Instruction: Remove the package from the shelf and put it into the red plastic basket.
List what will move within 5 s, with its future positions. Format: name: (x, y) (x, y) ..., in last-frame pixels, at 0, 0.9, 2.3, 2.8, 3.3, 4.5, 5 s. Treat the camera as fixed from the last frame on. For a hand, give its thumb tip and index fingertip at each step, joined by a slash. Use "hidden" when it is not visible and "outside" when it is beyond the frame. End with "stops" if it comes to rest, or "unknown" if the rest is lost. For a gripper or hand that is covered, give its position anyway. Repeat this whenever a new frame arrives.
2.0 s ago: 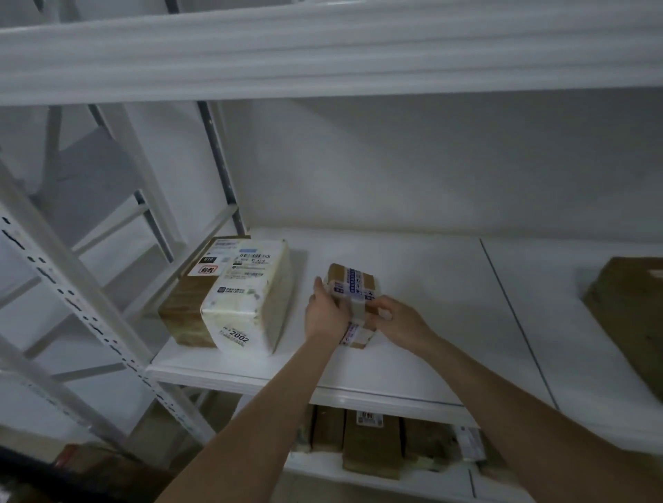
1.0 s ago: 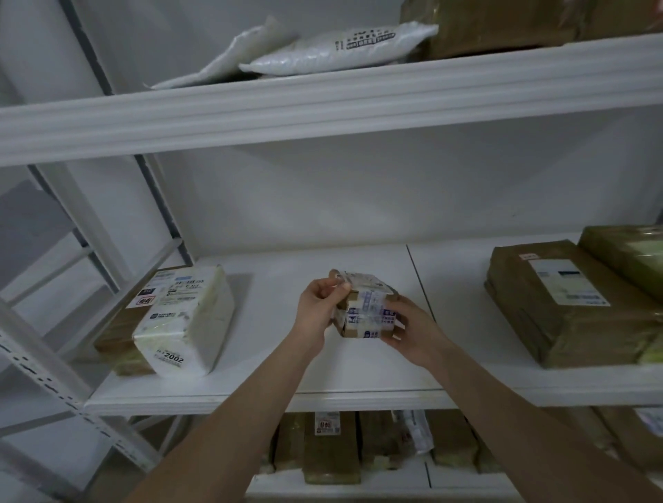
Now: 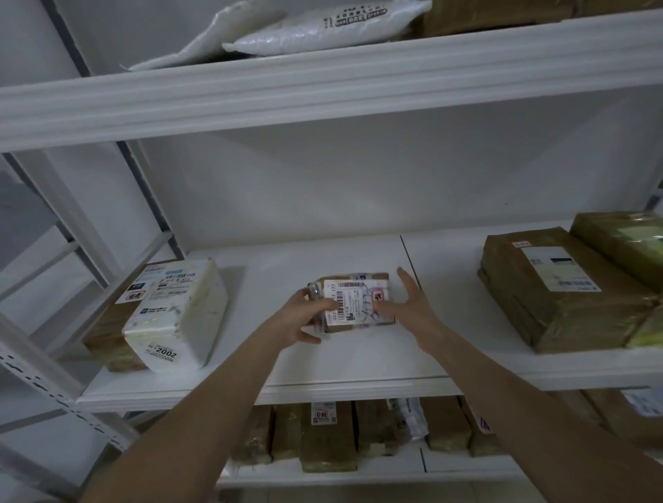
small box with blue-printed tape: (354, 302) (343, 300) outside outside outside outside outside
left hand: (340, 307)/(328, 296) (335, 327)/(324, 291) outside outside outside outside outside
right hand: (370, 305)/(396, 270) (359, 318)/(366, 296) outside outside outside outside outside

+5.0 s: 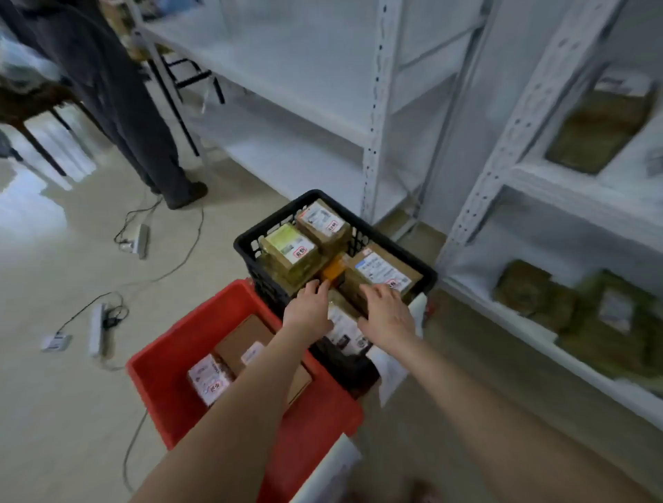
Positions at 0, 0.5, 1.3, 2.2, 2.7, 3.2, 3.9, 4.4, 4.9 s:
white foam box: (637, 156) (637, 156) outside outside outside stops
long brown box with 010 label: (601, 122) (601, 122) (601, 122) (601, 122) (615, 114) outside outside outside outside
left hand: (330, 320)/(326, 275) (607, 328)/(620, 273) outside outside (617, 112)/(590, 99) outside outside outside outside
right hand: (357, 314)/(361, 281) outside outside outside outside outside outside outside outside

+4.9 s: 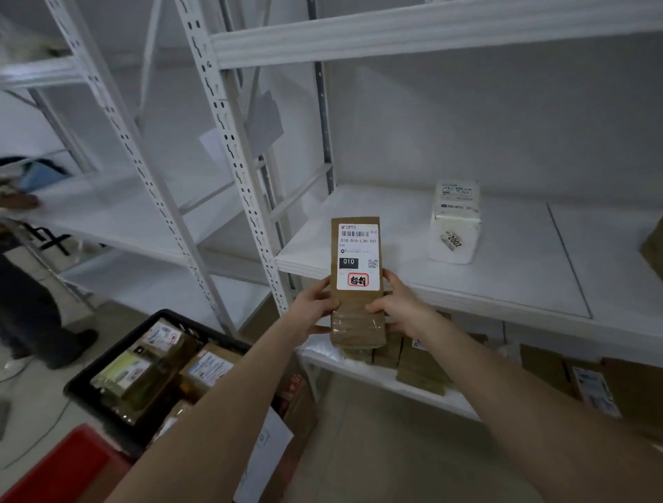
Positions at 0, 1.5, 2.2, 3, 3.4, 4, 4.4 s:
long brown box with 010 label: (357, 282) outside outside outside outside hidden hidden
left hand: (339, 305)/(338, 279) outside outside outside (105, 483)/(102, 437) (330, 392)/(331, 345) (502, 395)/(501, 341)
right hand: (364, 310)/(377, 272) outside outside outside/(86, 502) (143, 467)/(147, 423) (371, 396)/(374, 351) (555, 409)/(559, 358)

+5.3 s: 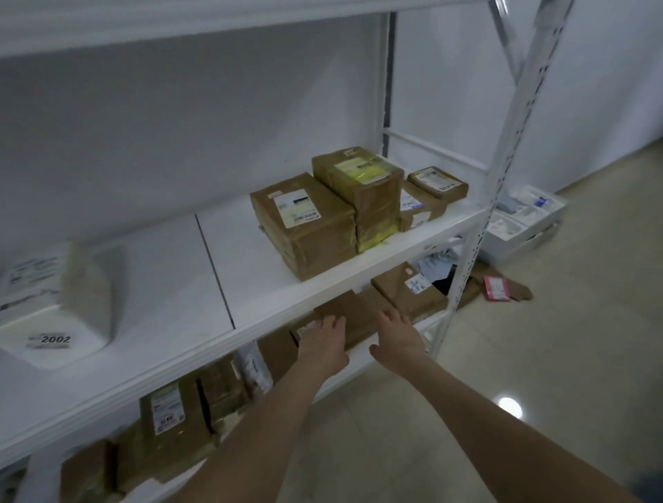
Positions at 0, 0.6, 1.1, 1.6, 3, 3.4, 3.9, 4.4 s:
small box with yellow tape: (376, 302) (376, 302) (376, 302) (376, 302) (373, 304) (376, 305) (379, 299) (401, 315)
left hand: (344, 351)/(341, 312) (446, 315)/(430, 286) (442, 313)/(428, 293) (406, 325)/(397, 307) (369, 314)/(360, 309) (371, 320)/(362, 310) (368, 309)/(365, 313) (396, 303)/(393, 311)
right hand: (373, 343)/(372, 307) (473, 300)/(465, 279) (459, 304)/(449, 287) (427, 325)/(413, 308) (378, 306)/(379, 299) (381, 308)/(381, 305) (393, 308)/(390, 296) (421, 310)/(406, 298)

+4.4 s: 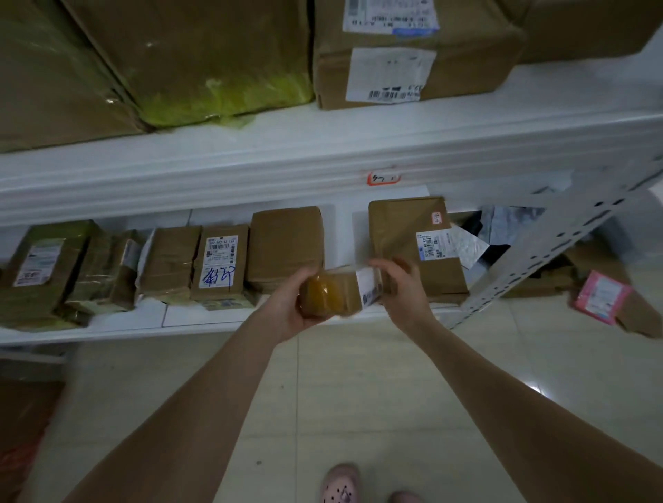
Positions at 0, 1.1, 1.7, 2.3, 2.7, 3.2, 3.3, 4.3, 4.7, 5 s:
small box with yellow tape: (342, 290) (367, 274) (389, 245) stops
wide square cardboard box: (285, 247) (285, 247) (285, 247) (291, 254) (304, 276) (296, 269) (294, 271) (289, 284) (298, 277) (315, 262)
left hand: (325, 271)/(326, 278) (353, 290)/(355, 270) (358, 270)/(363, 256) (282, 290)/(283, 265) (285, 282)/(267, 262) (236, 241)/(253, 260) (224, 241)/(249, 265) (242, 300)/(240, 281) (273, 287)/(255, 276) (291, 269)/(281, 261)
right hand: (381, 299)/(363, 267) (380, 285)/(383, 272) (393, 261)/(395, 241) (311, 270)/(321, 263) (322, 294)/(336, 283) (346, 269)/(344, 275) (341, 281)/(340, 275) (326, 313)/(340, 279) (314, 305)/(330, 277) (319, 298)/(331, 267)

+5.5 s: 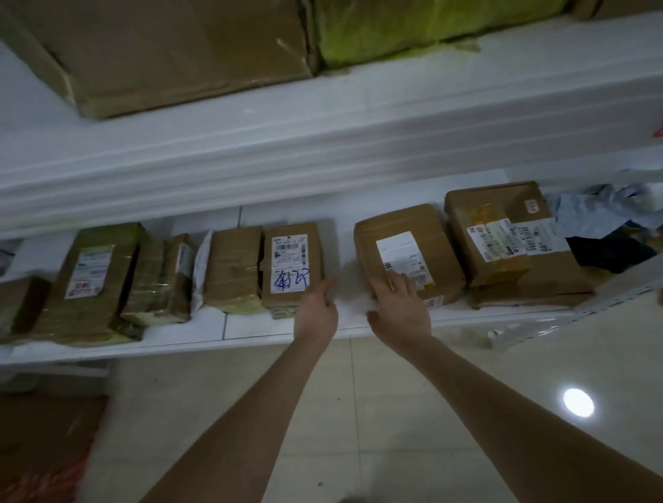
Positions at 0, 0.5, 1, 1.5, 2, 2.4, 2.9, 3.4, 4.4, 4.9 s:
cardboard box with blue handwriting: (292, 268) (295, 268) (321, 265) stops
taped brown box with red sticker: (234, 269) (234, 269) (234, 269) (258, 306) (250, 310) (251, 304) (239, 318) (242, 317) (237, 332) (236, 323)
left hand: (325, 303)/(333, 280) (284, 317)/(279, 298) (214, 304)/(200, 289) (227, 331)/(220, 324) (206, 369)/(216, 329) (191, 361)/(194, 328) (160, 307)/(202, 320) (181, 324)/(202, 325) (177, 307)/(163, 284) (199, 377)/(199, 307)
right hand: (367, 309)/(373, 271) (298, 330)/(310, 287) (254, 311)/(266, 280) (258, 327)/(288, 311) (262, 312)/(265, 321) (288, 289)/(269, 320) (267, 362)/(258, 307) (251, 329)/(268, 322) (242, 347)/(257, 324) (242, 356)/(242, 315)

